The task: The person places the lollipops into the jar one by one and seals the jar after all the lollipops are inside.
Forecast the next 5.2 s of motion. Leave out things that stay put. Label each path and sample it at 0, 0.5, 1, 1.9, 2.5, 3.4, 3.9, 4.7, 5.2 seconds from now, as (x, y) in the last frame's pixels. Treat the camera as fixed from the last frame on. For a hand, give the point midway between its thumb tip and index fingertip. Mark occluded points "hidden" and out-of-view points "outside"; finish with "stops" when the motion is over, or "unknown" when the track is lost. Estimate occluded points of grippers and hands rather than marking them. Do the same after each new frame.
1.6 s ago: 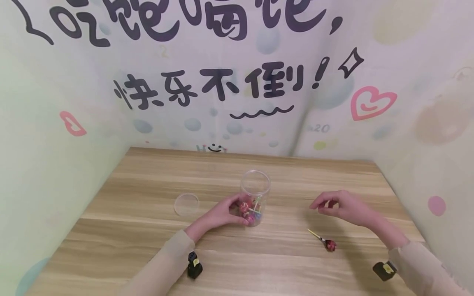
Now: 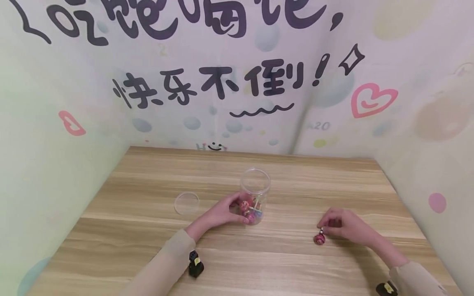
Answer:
dark red wrapped lollipop: (320, 237) (314, 229) (312, 228) (307, 208) (297, 183) (267, 167) (255, 174) (249, 185) (247, 189)
right hand: (319, 229) (318, 227) (314, 228) (313, 210) (303, 185) (274, 167) (263, 172) (256, 182) (254, 184)

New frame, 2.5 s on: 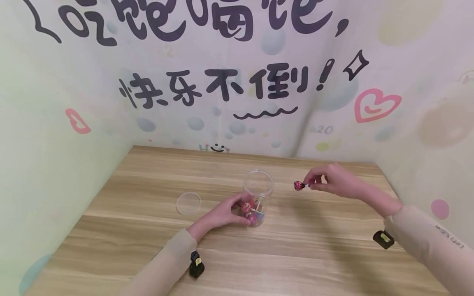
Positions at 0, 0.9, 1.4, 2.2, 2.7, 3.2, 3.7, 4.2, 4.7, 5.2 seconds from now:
dark red wrapped lollipop: (300, 186) (271, 169) (260, 175) (253, 187) (251, 190) hidden hidden hidden hidden hidden
left hand: (251, 209) (251, 209) (251, 209) (252, 209) (251, 210) (252, 208) (252, 208) (251, 209) (250, 210) (238, 204)
right hand: (306, 188) (277, 169) (267, 174) (260, 184) (258, 185) (256, 186) (259, 178) (271, 170) (280, 181) (282, 187)

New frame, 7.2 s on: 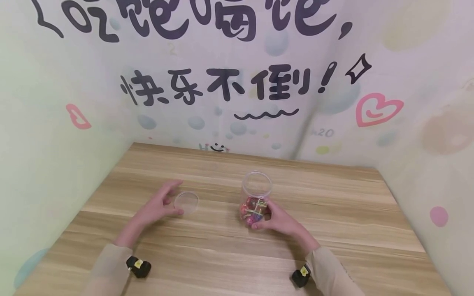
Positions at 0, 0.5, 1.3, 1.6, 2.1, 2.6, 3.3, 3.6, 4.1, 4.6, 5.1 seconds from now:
clear round plastic lid: (187, 203) (187, 203) (186, 202) (186, 203) (186, 203) (186, 186) (195, 165) (200, 163) (205, 157) (206, 151) (210, 150)
left hand: (183, 196) (183, 200) (185, 201) (186, 201) (187, 201) (187, 185) (196, 163) (201, 160) (204, 155) (206, 148) (210, 145)

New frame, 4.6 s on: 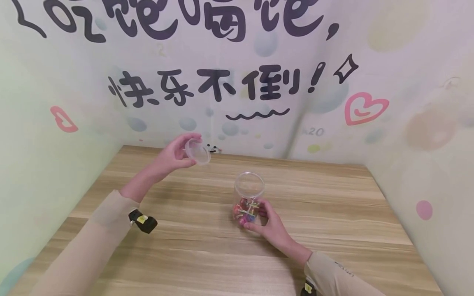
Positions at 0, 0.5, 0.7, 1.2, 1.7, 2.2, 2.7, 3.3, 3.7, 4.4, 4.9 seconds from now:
clear round plastic lid: (198, 152) (202, 151) (203, 150) (209, 148) (218, 147) (230, 149) (245, 160) (250, 177) (249, 182) stops
left hand: (198, 150) (202, 146) (202, 147) (209, 144) (221, 147) (234, 149) (248, 159) (254, 177) (252, 181) stops

